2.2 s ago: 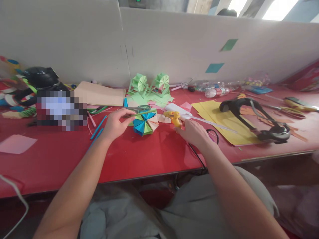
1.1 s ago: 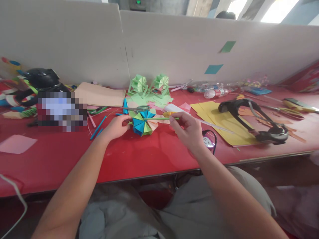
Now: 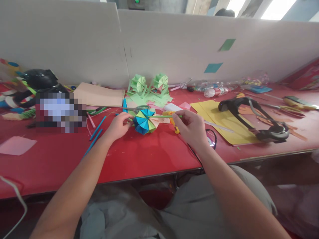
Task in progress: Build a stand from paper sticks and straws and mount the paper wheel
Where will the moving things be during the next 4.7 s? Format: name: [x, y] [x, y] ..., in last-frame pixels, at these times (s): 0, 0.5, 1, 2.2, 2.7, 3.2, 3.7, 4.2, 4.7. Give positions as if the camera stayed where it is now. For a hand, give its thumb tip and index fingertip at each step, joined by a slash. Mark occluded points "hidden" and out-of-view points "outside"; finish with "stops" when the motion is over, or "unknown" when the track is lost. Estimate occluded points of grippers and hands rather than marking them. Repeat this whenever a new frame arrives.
thin green paper stick: [163, 117] [162, 118] [158, 123] [152, 124] [152, 125] [151, 121] [152, 121] [154, 123] [155, 122]
left hand: [133, 122]/[135, 121] [133, 119]/[135, 117] [136, 123]/[141, 120] [136, 123]/[134, 120] [135, 125]/[134, 123] [131, 121]/[131, 117] [130, 116]/[127, 126] [132, 123]/[131, 121] [134, 123]/[132, 121]
right hand: [174, 116]/[172, 118] [173, 118]/[171, 119] [163, 123]/[163, 127] [155, 123]/[157, 126] [153, 125]/[154, 125] [156, 121]/[157, 124] [156, 121]/[157, 123] [158, 118]/[157, 122] [160, 115]/[160, 127]

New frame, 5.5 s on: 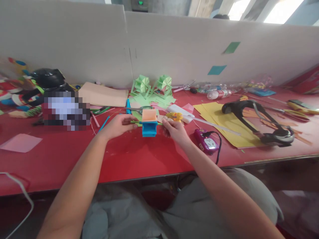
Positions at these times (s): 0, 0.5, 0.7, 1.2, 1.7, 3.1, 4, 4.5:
multicolored paper wheel: [150, 123] [148, 127] [149, 124] [149, 124] [148, 125] [149, 94] [146, 96] [146, 96]
thin green paper stick: [158, 123] [157, 126] [158, 124] [157, 124] [156, 125] [135, 99] hidden hidden
tan paper sheet: [104, 95] [104, 95] [104, 95] [104, 95] [104, 95] [104, 95] [107, 94] [145, 131]
left hand: [139, 126]/[138, 123] [139, 123]/[137, 124] [138, 123]/[135, 126] [138, 120]/[134, 128] [139, 124]/[137, 125] [134, 93]/[131, 98] [108, 97]/[108, 96] [147, 154]/[153, 154]
right hand: [162, 119]/[163, 130] [162, 119]/[162, 131] [159, 124]/[159, 125] [159, 122]/[160, 127] [159, 122]/[159, 127] [147, 147]/[145, 145] [147, 163]/[145, 166] [160, 131]/[154, 127]

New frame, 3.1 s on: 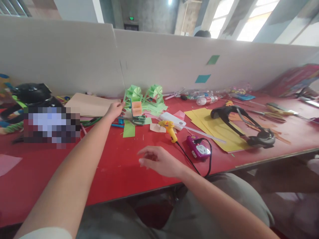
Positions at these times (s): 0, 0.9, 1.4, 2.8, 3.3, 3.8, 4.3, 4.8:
tan paper sheet: [92, 105] [97, 106] [133, 146] [123, 145] [133, 139] [133, 151] [149, 175] [153, 176]
left hand: [125, 103]/[123, 107] [99, 107]/[98, 106] [139, 167]/[145, 167] unknown
right hand: [139, 160]/[137, 157] [139, 178]/[138, 180] [150, 143]/[146, 138] [158, 138]/[155, 135] [158, 144]/[151, 131] [145, 148]/[144, 131] [142, 147]/[143, 141] [146, 143]/[148, 135]

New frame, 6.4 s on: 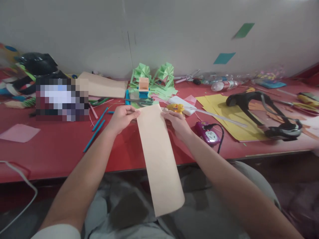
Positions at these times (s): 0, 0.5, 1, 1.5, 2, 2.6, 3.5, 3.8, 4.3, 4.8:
tan paper sheet: [159, 158] [156, 162] [156, 162] [153, 158] [161, 164] [161, 164] [139, 132] [140, 130] [144, 132] [132, 114]
left hand: [143, 113]/[138, 114] [145, 113]/[139, 114] [145, 113]/[139, 115] [143, 111]/[137, 113] [142, 115]/[138, 116] [144, 115]/[141, 117] [118, 106]/[116, 107] [117, 108]/[114, 110] [152, 121]/[152, 123] [130, 96]/[128, 100]
right hand: [160, 112]/[164, 118] [159, 106]/[159, 113] [162, 104]/[160, 106] [158, 107]/[157, 109] [154, 112]/[158, 119] [146, 123]/[150, 128] [160, 127]/[157, 129] [164, 125]/[164, 129] [162, 122]/[163, 126] [163, 105]/[158, 112]

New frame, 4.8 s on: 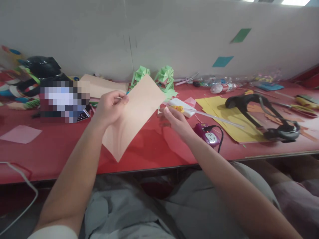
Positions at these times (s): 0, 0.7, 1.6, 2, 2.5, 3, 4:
tan paper sheet: [134, 116] [149, 155] [149, 155] [146, 155] [146, 153] [143, 151] [133, 133]
left hand: [132, 98]/[129, 102] [147, 118]/[146, 115] [144, 114]/[145, 115] [142, 112]/[140, 114] [142, 110]/[141, 113] [144, 113]/[142, 114] [158, 113]/[157, 117]
right hand: [163, 108]/[159, 114] [157, 116]/[161, 125] [160, 115]/[160, 121] stops

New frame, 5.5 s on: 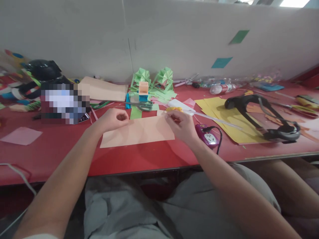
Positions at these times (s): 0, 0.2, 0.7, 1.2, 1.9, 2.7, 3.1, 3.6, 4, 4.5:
tan paper sheet: [140, 131] [140, 130] [143, 129] [142, 127] [143, 135] [130, 130] [135, 118] [141, 102] [146, 124] [148, 148]
left hand: [129, 122]/[127, 123] [117, 123]/[116, 124] [109, 121]/[106, 122] [137, 114]/[138, 117] [140, 120]/[142, 123] [129, 117]/[132, 121] [126, 107]/[126, 111] [125, 100]/[125, 104] [138, 111]/[138, 115] [147, 114]/[147, 116]
right hand: [166, 117]/[164, 120] [169, 116]/[166, 119] [173, 116]/[171, 119] [171, 117]/[168, 119] [159, 121]/[160, 125] [164, 130]/[167, 133] [157, 129]/[157, 129] [153, 118]/[149, 116] [157, 115]/[159, 122] [149, 126]/[155, 134]

